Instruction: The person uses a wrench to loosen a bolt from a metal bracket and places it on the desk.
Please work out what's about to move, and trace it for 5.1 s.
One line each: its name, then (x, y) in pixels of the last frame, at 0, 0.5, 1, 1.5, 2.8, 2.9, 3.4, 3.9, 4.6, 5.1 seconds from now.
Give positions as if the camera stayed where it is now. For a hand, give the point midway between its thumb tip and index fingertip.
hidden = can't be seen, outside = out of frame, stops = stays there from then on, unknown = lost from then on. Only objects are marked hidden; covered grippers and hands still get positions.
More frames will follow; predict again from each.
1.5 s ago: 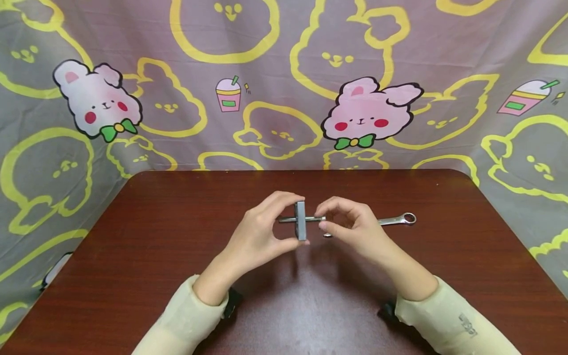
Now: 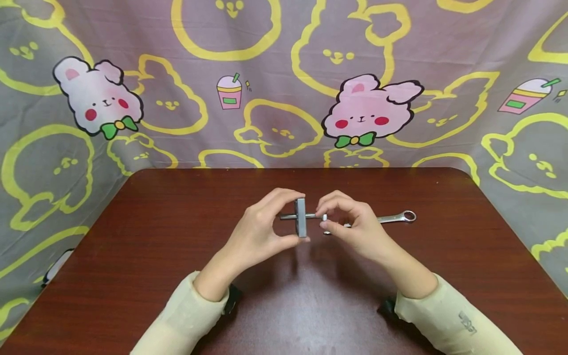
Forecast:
right hand: (318, 222) (324, 209) (320, 220) (323, 212) (324, 211) (323, 212) (322, 221) (325, 210) (322, 220) (325, 211)

